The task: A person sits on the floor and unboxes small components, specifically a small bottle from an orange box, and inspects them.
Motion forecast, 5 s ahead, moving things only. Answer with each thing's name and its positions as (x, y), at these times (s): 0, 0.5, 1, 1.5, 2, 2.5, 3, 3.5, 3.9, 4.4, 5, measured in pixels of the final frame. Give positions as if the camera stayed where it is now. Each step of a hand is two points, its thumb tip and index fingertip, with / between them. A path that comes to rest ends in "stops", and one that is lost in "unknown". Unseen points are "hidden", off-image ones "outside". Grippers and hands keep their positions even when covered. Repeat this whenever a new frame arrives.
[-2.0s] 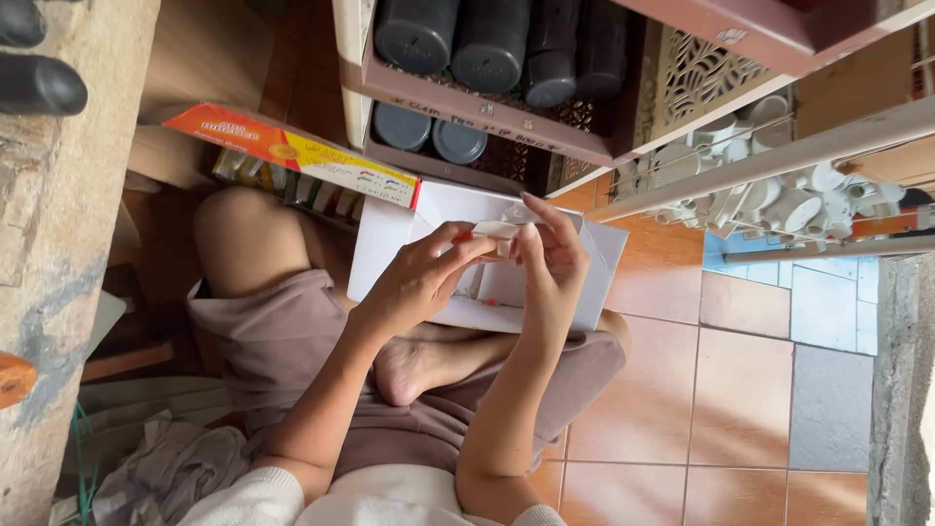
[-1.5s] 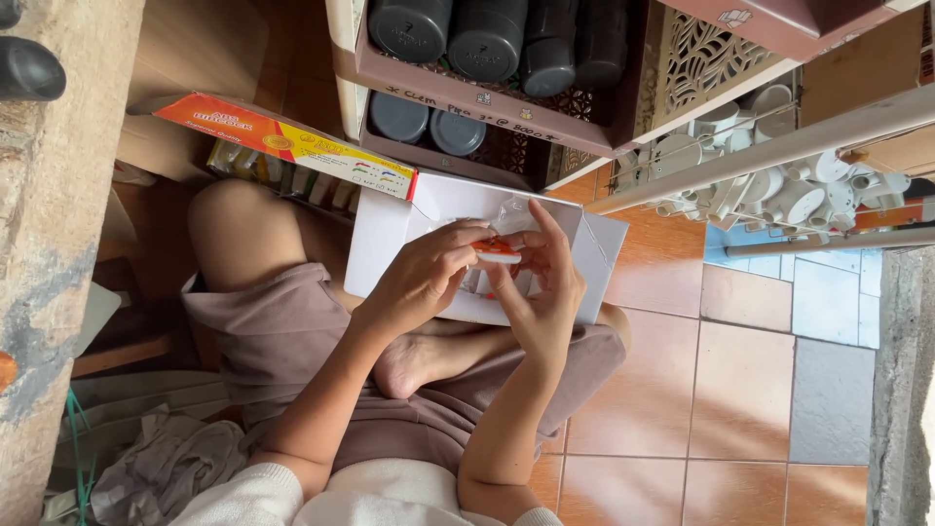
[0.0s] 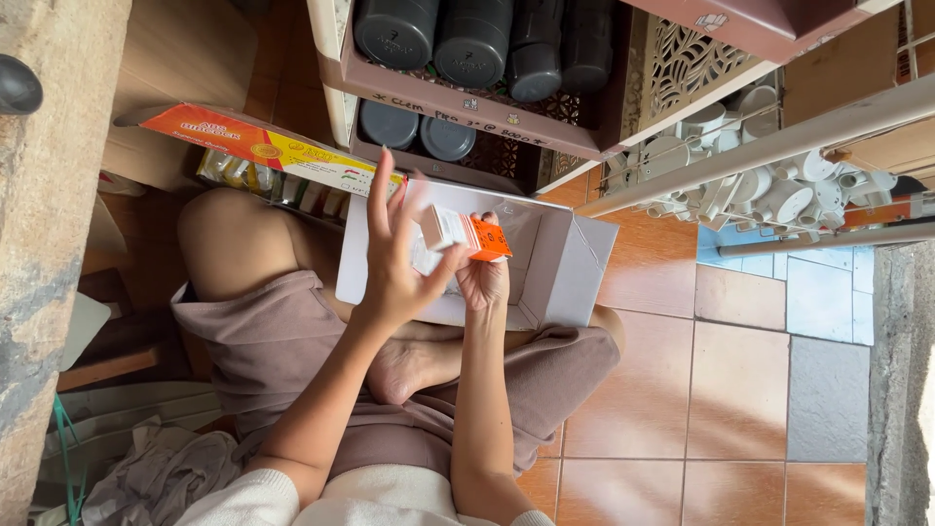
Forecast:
orange and white glue box: (466, 234) (432, 228) (379, 182) (407, 189) (401, 182) (397, 184) (407, 193) (418, 176) (405, 186) (435, 206) (440, 212)
white glue bottle: hidden hidden (553, 216) (547, 202) (555, 237) (547, 256) (547, 264) (548, 258) (535, 243) (539, 245) (556, 260)
left hand: (465, 238)/(430, 179) (447, 238)/(411, 173) (321, 180)/(335, 179) (368, 187)/(403, 195) (368, 190)/(406, 192) (365, 190)/(410, 193) (371, 196)/(414, 197) (376, 197)/(420, 200) (391, 210)/(432, 207) (383, 214)/(440, 232) (393, 235)/(446, 236)
right hand: (488, 232)/(488, 218) (476, 222)/(451, 205) (576, 206)/(585, 175) (583, 189)/(572, 168) (587, 217)/(574, 188) (578, 239)/(576, 209) (587, 247)/(584, 217) (577, 240)/(580, 206) (574, 225)/(566, 196) (577, 231)/(575, 202) (588, 245)/(596, 221)

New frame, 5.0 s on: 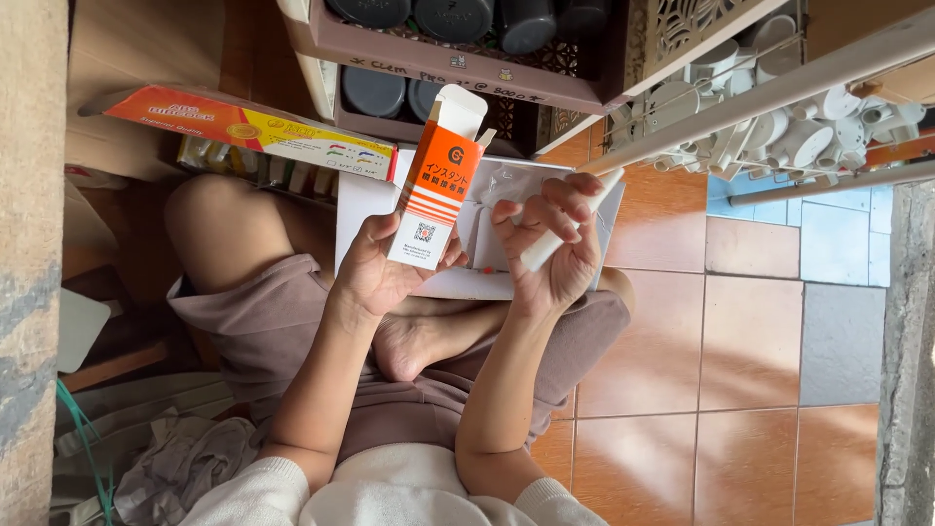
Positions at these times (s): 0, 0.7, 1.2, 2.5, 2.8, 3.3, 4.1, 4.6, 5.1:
orange and white glue box: (437, 186) (454, 229) (443, 258) (463, 234) (465, 233) (471, 236) (486, 248) (470, 211) (473, 215)
white glue bottle: (562, 226) (561, 233) (489, 270) (504, 227) (507, 225) (517, 230) hidden hidden hidden
left hand: (389, 213)/(445, 210) (396, 237)/(445, 239) (403, 256)/(459, 243) (420, 232)/(458, 235) (418, 229)/(452, 234) (421, 228)/(452, 239) (437, 239)/(474, 247) (460, 234)/(453, 157) (462, 242)/(449, 166)
right hand: (596, 209)/(603, 181) (604, 235)/(592, 207) (522, 280)/(509, 270) (517, 234)/(503, 217) (490, 239)/(500, 214) (517, 232)/(519, 211) (539, 215)/(533, 218) (526, 211)/(545, 179) (484, 220)/(517, 175)

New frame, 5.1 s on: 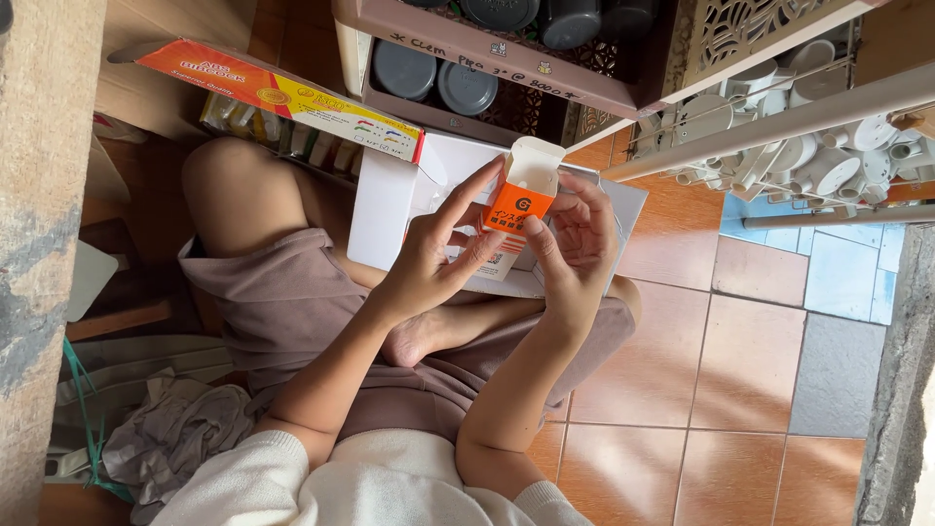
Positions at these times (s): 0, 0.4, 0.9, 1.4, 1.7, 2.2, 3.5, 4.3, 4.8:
orange and white glue box: (514, 213) (502, 222) (455, 161) (396, 140) (397, 141) (402, 141) (424, 156) (484, 181) (481, 202)
left hand: (500, 239)/(498, 160) (488, 243)/(493, 168) (443, 200)/(432, 134) (402, 170)/(391, 126) (404, 171)/(391, 129) (407, 173)/(395, 130) (429, 180)/(415, 138) (483, 216)/(500, 209) (492, 212)/(494, 217)
right hand: (524, 219)/(563, 178) (521, 222)/(537, 179) (588, 200)/(603, 168) (485, 247)/(479, 244) (482, 236)/(477, 229) (457, 236)/(465, 181) (456, 218)/(462, 217) (523, 205)/(525, 209) (558, 191)/(558, 196)

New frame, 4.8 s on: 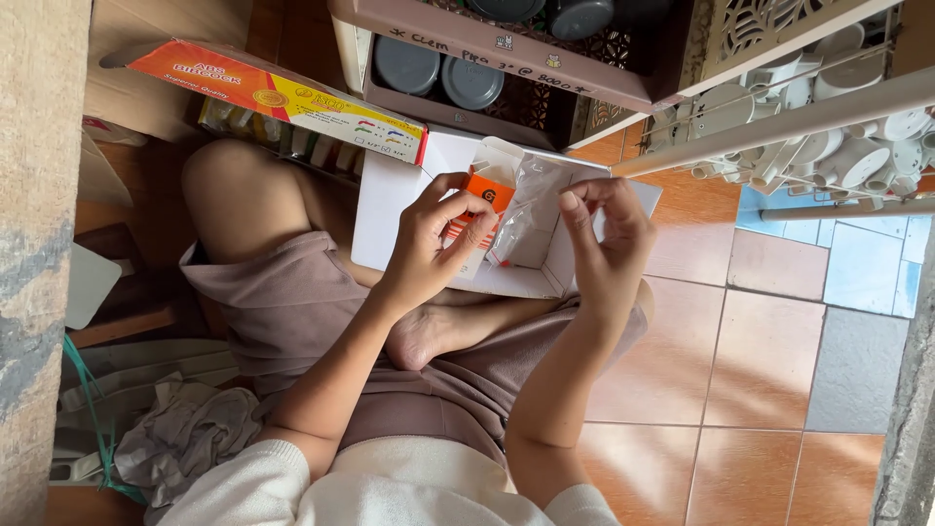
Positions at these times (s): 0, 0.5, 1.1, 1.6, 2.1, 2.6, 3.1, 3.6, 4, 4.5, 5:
orange and white glue box: (481, 207) (489, 213) (488, 221) (497, 207) (488, 205) (493, 207) (490, 221) (492, 224) (504, 230) (512, 233) (513, 235)
thin clear applicator tip: (587, 209) (512, 207) (515, 213) (516, 217) (516, 227) (515, 238) (517, 238) (547, 238) (541, 239) (526, 242) (525, 247)
left hand: (493, 218)/(494, 222) (502, 233)/(502, 235) (492, 230)/(495, 236) (498, 239)/(501, 241) (488, 234)/(497, 232) (468, 220)/(500, 200) (472, 231)/(493, 216) (470, 231)/(467, 227) (479, 234)/(498, 222) (484, 240)/(507, 226) (486, 239)/(508, 231)
right hand: (561, 194)/(562, 199) (516, 207)/(519, 212) (564, 201)/(552, 208) (522, 220)/(526, 234) (487, 236)/(498, 229) (518, 238)/(517, 240) (514, 238)/(516, 247) (531, 239)/(532, 252) stops

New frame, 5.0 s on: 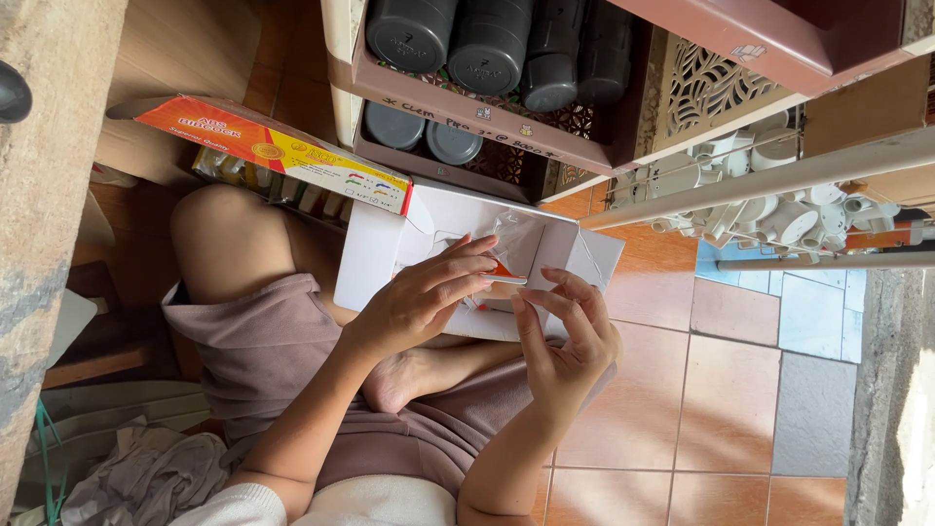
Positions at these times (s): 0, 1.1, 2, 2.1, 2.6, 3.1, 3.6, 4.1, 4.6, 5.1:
orange and white glue box: (500, 282) (470, 238) (477, 237) (476, 238) (470, 235) (485, 265) (496, 278) (500, 277) (509, 293) (511, 295)
small clear nozzle cap: hidden hidden hidden hidden hidden (552, 276) (552, 285) (552, 271) (558, 291) (569, 287)
left hand: (475, 285)/(496, 279) (460, 250)/(462, 210) (467, 252)/(474, 215) (467, 252)/(473, 213) (461, 249)/(466, 212) (463, 279)/(475, 251) (467, 283)/(485, 269) (471, 282)/(489, 263) (480, 291)/(505, 284) (481, 294)/(508, 287)
right hand: (515, 292)/(522, 294) (548, 254)/(543, 248) (479, 282)/(480, 280) (477, 283)/(480, 281) (504, 259)/(504, 257) (559, 281)/(556, 267) (553, 290)/(557, 273) (564, 276)/(555, 271) (573, 283)/(558, 295) (578, 289)/(571, 293)

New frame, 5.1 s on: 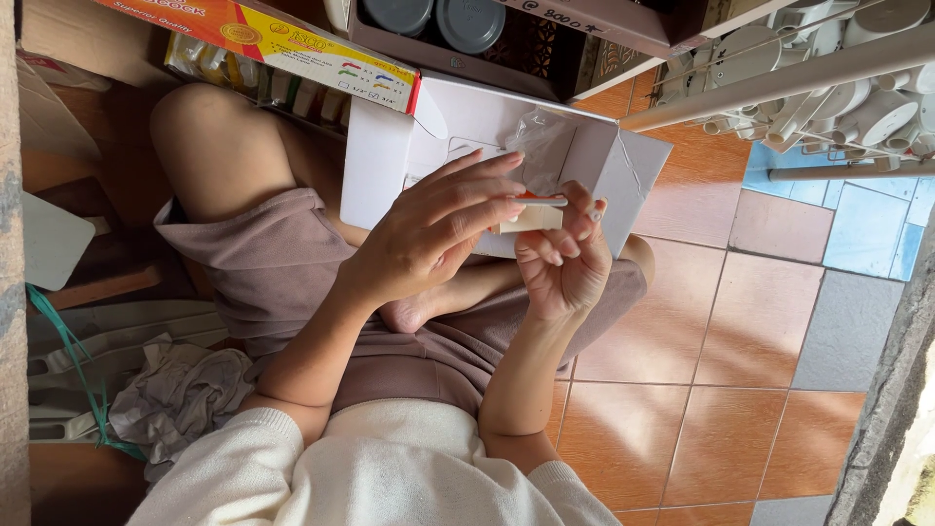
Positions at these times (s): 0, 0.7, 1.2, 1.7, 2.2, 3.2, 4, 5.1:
orange and white glue box: (529, 213) (515, 185) (526, 210) (525, 213) (523, 208) (495, 198) (493, 219) (493, 223)
small clear nozzle cap: (596, 207) (586, 185) (587, 214) (546, 226) hidden hidden hidden hidden
left hand: (493, 213)/(525, 203) (490, 200)/(511, 163) (497, 210)/(521, 201) (501, 211)/(516, 210) (494, 215)/(513, 203) (489, 201)/(495, 148) (494, 214)/(508, 140) (498, 205)/(510, 166)
right hand: (606, 211)/(597, 215) (585, 204)/(598, 172) (591, 225)/(600, 197) (538, 235)/(559, 227) (499, 213)/(505, 207) (495, 203)/(529, 160) (541, 193)/(530, 180) (503, 205)/(520, 180)

